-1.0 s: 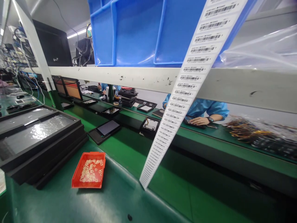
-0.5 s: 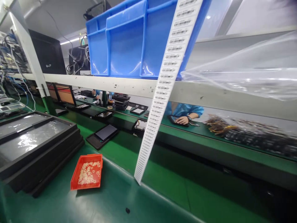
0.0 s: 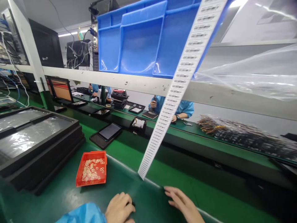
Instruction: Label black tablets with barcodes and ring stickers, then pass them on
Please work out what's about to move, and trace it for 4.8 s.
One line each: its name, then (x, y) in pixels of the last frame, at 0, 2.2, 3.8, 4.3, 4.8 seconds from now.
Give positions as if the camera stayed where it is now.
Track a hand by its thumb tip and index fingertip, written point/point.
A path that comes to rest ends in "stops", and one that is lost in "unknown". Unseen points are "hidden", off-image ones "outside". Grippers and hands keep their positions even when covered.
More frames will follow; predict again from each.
black tablet: (110, 131) (151, 167) outside outside outside
black foam tray: (106, 136) (161, 200) outside outside outside
long strip of barcode labels: (175, 93) (175, 93) (175, 93) (175, 93) (172, 125)
right hand: (168, 184)/(164, 184) (192, 219)/outside outside outside outside

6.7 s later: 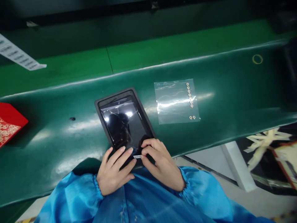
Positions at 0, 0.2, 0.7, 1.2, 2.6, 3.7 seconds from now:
black tablet: (125, 126) (124, 126) (125, 129) (152, 125) (126, 138) (127, 133)
black foam tray: (125, 127) (124, 127) (125, 130) hidden (126, 140) (127, 133)
left hand: (132, 170)/(135, 160) (133, 167)/(136, 157) (105, 163)/(104, 142) (199, 189)/(180, 148) (101, 121)/(101, 120) (101, 112)/(102, 112)
right hand: (144, 153)/(143, 157) (147, 148)/(148, 153) (140, 144)/(138, 126) (172, 144)/(152, 130) (132, 144)/(128, 133) (131, 141)/(127, 131)

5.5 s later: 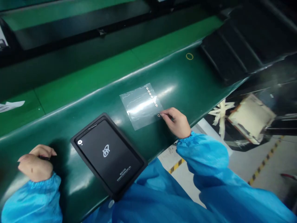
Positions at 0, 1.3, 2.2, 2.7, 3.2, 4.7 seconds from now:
black tablet: (108, 154) (108, 154) (108, 154) (108, 154) (103, 157) (53, 60)
black foam tray: (109, 156) (109, 156) (109, 156) (109, 156) (109, 156) (64, 64)
small ring sticker: (161, 114) (146, 126) (81, 186) (81, 160) (81, 143) hidden
left hand: (29, 148)/(50, 156) (56, 177)/(59, 173) (79, 186)/(84, 193) (42, 191)/(47, 193) (33, 185)/(26, 178) (78, 161)/(82, 152)
right hand: (162, 114)/(158, 116) (144, 132)/(144, 131) (77, 188)/(80, 193) (66, 181)/(70, 185) (82, 142)/(83, 145) (78, 88)/(73, 86)

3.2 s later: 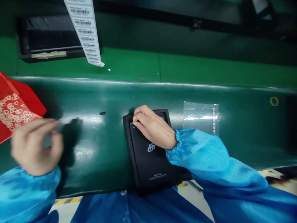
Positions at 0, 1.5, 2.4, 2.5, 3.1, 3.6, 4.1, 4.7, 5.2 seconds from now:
black tablet: (151, 149) (198, 10) (287, 28) stops
black foam tray: (152, 151) (189, 25) (277, 38) stops
black tablet: (55, 33) (55, 33) (122, 21) (147, 17) (145, 139) (145, 139) (145, 139) (142, 135) (142, 136)
black foam tray with tape: (53, 38) (53, 38) (124, 30) (148, 27) (145, 140) (145, 140) (145, 140) (146, 138) (149, 140)
small barcode label: hidden hidden hidden hidden hidden (141, 149) (161, 177) (159, 172) (159, 172)
left hand: (77, 134)/(78, 125) (121, 137)/(130, 131) (72, 49)/(73, 45) unknown
right hand: (137, 122)/(136, 126) (153, 64)/(147, 59) (152, 16)/(149, 21) (178, 8)/(174, 11) (155, 98)/(152, 92) (170, 162)/(153, 152) (166, 169)/(167, 175) (172, 161)/(169, 158) (168, 160)/(170, 143)

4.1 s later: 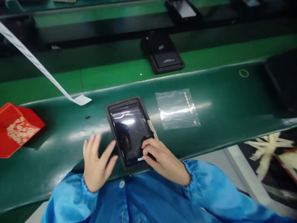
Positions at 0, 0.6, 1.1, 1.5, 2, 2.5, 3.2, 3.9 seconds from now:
black tablet: (131, 131) (130, 131) (130, 132) (132, 134) (128, 139) (127, 136) (127, 134) (135, 135)
black foam tray with tape: (131, 133) (131, 132) (130, 132) (131, 132) (131, 132) (127, 137) (128, 132) (136, 133)
left hand: (112, 152)/(115, 142) (130, 165)/(135, 157) (122, 156)/(121, 140) (122, 163)/(119, 141) (106, 143)/(113, 136) (87, 118)/(90, 116) (107, 115)/(107, 115) (114, 114)/(114, 116)
right hand: (145, 153)/(146, 157) (152, 146)/(149, 144) (148, 145)/(145, 130) (162, 157)/(156, 129) (138, 140)/(134, 126) (138, 138)/(140, 119) (132, 140)/(127, 130) (142, 147)/(136, 136)

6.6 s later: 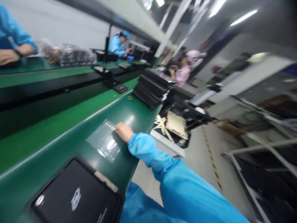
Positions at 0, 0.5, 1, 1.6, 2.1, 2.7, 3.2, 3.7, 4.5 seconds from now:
black tablet: (78, 198) (78, 198) (78, 198) (78, 198) (78, 198) (70, 215) (62, 214) (72, 206) (17, 129)
black foam tray with tape: (79, 198) (79, 198) (79, 198) (79, 198) (79, 198) (71, 217) (64, 215) (74, 208) (21, 130)
small ring sticker: hidden hidden outside outside (37, 202) (43, 201) (49, 197) stops
right hand: (118, 130)/(118, 131) outside outside outside (40, 196)/(43, 200) (45, 193)/(46, 201) (62, 192)/(46, 194) outside (29, 197)/(12, 199)

